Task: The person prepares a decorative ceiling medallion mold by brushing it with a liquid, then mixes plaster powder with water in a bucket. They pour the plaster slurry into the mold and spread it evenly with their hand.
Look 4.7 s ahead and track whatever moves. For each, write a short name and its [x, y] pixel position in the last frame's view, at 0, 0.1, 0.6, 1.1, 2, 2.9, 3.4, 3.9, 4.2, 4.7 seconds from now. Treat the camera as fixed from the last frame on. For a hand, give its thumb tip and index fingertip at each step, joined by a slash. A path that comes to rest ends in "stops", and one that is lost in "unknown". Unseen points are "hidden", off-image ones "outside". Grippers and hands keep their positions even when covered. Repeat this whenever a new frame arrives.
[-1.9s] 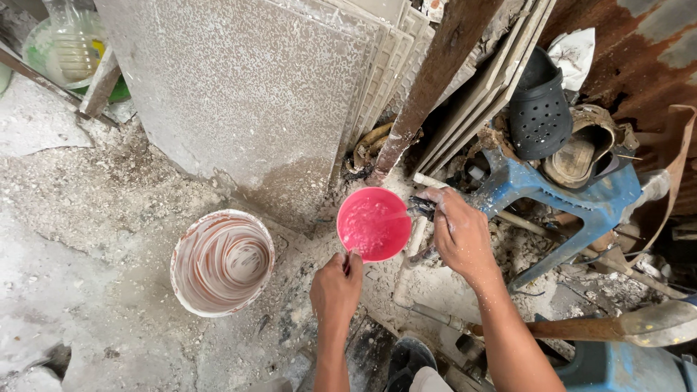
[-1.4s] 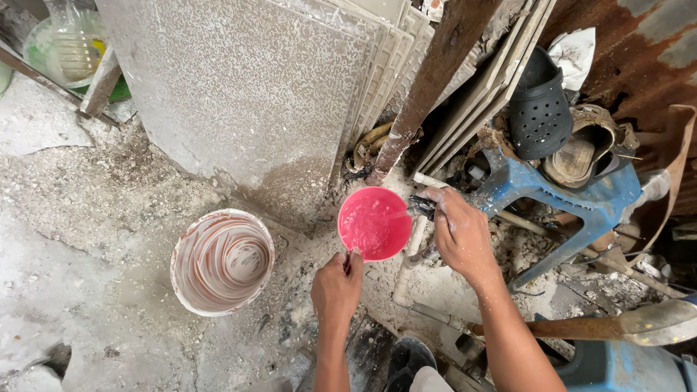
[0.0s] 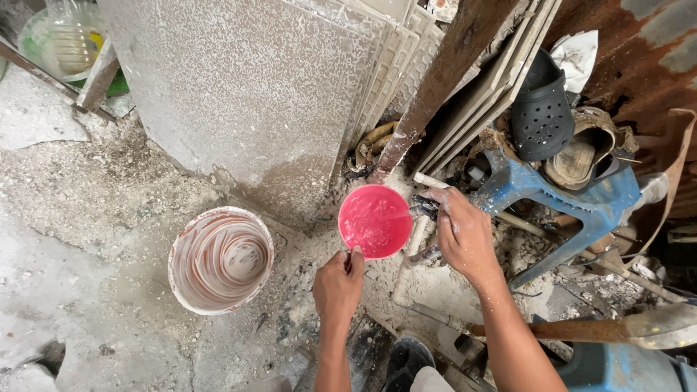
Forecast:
pink plastic water dipper: [375, 222] [375, 222] [375, 223] [376, 222] [376, 221] [374, 221] [376, 221] [342, 220] [263, 238] [169, 315]
left hand: [356, 253]/[355, 270] [356, 254]/[355, 271] [356, 254]/[355, 270] [355, 254]/[356, 271] [355, 254]/[355, 271] [355, 254]/[355, 272] [357, 253]/[356, 273] [332, 256]/[333, 279] [282, 279]/[285, 296] [201, 337]/[200, 355]
right hand: [447, 213]/[429, 193] [448, 213]/[429, 193] [448, 214]/[428, 194] [447, 212]/[427, 195] [445, 212]/[424, 194] [444, 212]/[423, 198] [449, 221]/[435, 231] [468, 222]/[450, 232] [370, 275]/[367, 284] [265, 273]/[270, 277]

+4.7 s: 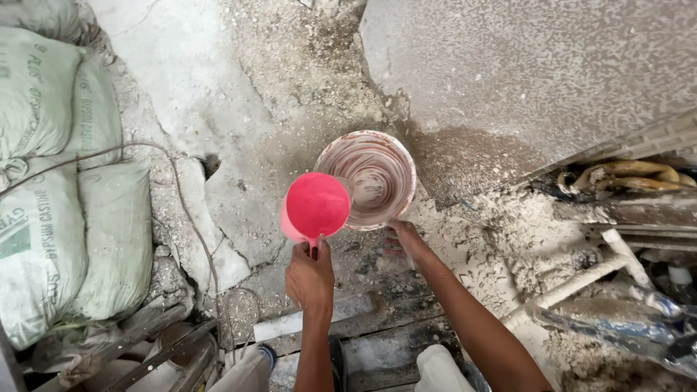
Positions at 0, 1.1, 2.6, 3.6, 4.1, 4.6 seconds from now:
pink plastic water dipper: [316, 207] [318, 184] hidden outside outside hidden
plaster-coated orange bucket: [367, 180] [367, 180] [367, 180] [283, 286] hidden outside
left hand: [323, 238]/[313, 250] [336, 222]/[326, 217] [356, 138]/[330, 112] [180, 315]/[180, 324] unknown
right hand: [389, 217]/[387, 221] [446, 217]/[436, 216] [434, 206]/[432, 206] [391, 261]/[392, 251] outside outside

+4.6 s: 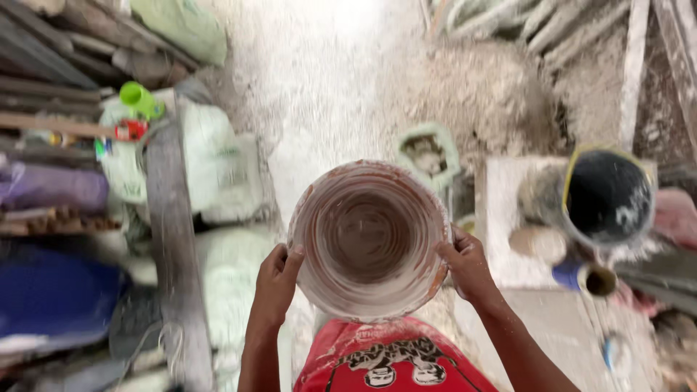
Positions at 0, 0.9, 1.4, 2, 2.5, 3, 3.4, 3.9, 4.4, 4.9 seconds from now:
plaster-coated orange bucket: [369, 240] outside outside outside outside outside outside outside outside outside
left hand: [300, 245]/[290, 268] outside outside outside outside outside outside outside outside outside
right hand: [438, 244]/[430, 231] outside outside outside outside outside outside outside outside outside

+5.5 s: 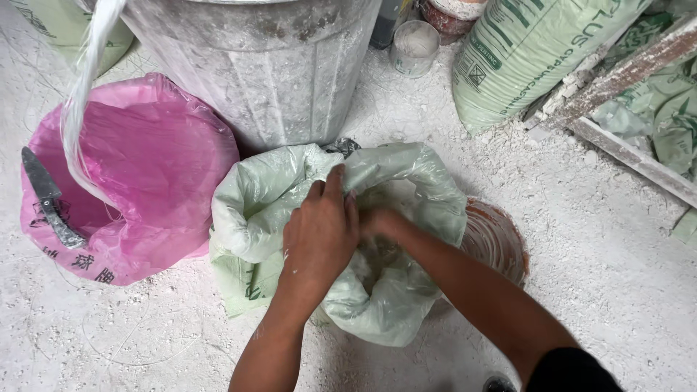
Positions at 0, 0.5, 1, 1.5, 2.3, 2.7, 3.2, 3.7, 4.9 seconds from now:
left hand: [351, 198]/[338, 167] [360, 202]/[349, 173] [374, 197]/[352, 170] [382, 191]/[354, 162] [367, 215]/[341, 173] [339, 215]/[326, 180] [354, 206]/[338, 179] [361, 197]/[345, 173] [387, 206]/[359, 178]
right hand: [345, 231]/[350, 231] [343, 265]/[341, 263] [353, 235]/[337, 237] [471, 214]/[453, 209] [471, 226]/[466, 217] [357, 224]/[371, 216] [344, 223]/[352, 212] [360, 274]/[356, 269] [477, 241]/[468, 232]

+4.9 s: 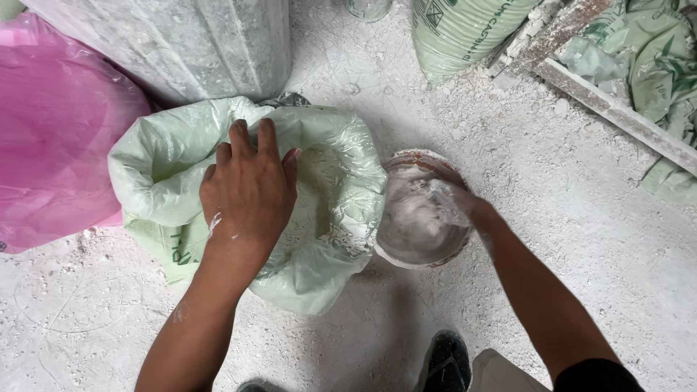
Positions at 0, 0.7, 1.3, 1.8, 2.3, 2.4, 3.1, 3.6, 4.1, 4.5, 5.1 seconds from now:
plaster-coated orange bucket: [421, 209] [421, 209] [421, 209] [421, 209] [421, 209] [421, 209] [421, 209] [421, 209] [442, 210] outside hidden
open green plaster powder bag: [272, 205] [265, 202] [262, 206] [274, 203] [266, 200] [269, 198] [265, 197] [259, 194] stops
left hand: [295, 154]/[262, 123] [261, 180]/[259, 125] [305, 204]/[311, 170] [354, 303]/[372, 274] [348, 284]/[358, 248] [348, 285]/[357, 249] [341, 276]/[347, 248] [384, 284]/[372, 268] [392, 244]/[383, 255] [517, 315]/[486, 334] unknown
right hand: [428, 196]/[422, 188] [271, 212]/[280, 208] [381, 182]/[361, 190] [430, 195]/[423, 197] [308, 176]/[303, 169] [272, 192]/[280, 187] [391, 166]/[370, 173] [419, 196]/[417, 189] [460, 197]/[467, 191] [688, 257]/outside unknown

